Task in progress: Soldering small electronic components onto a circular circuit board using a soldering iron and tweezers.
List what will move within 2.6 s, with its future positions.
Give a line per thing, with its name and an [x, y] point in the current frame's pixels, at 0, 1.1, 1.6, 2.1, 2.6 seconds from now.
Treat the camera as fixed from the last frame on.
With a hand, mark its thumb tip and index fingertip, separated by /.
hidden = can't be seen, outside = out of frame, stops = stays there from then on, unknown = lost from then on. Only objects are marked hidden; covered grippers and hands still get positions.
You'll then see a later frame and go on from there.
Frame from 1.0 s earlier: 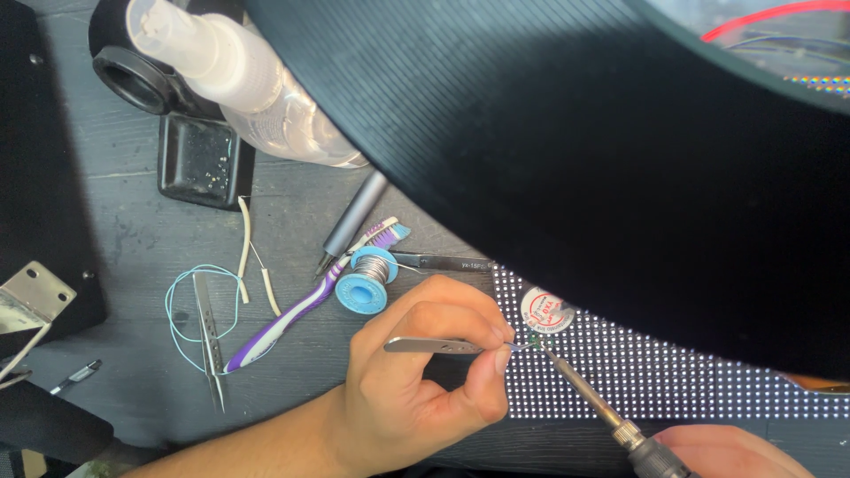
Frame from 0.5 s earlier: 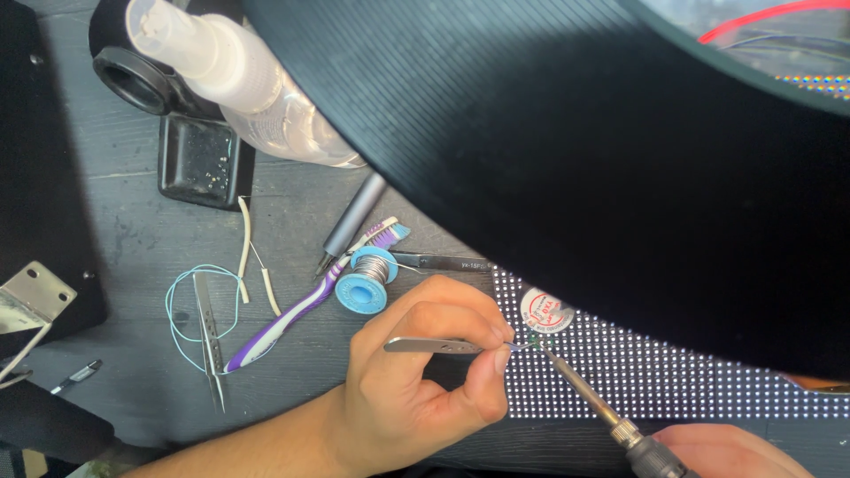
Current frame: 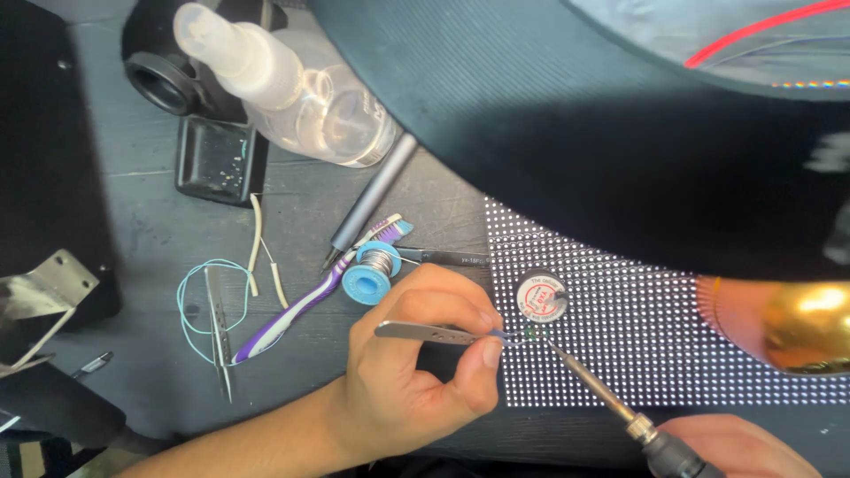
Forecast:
soldering iron: [655, 442] outside outside outside outside
silver pointed tweezers: [438, 333] [354, 403] stops
blue spool of solder wire: [372, 272] [353, 311] outside outside outside
left hand: [491, 336]/[483, 322] [352, 389]/[323, 353] outside outside outside
right hand: outside/[663, 476] outside outside outside outside

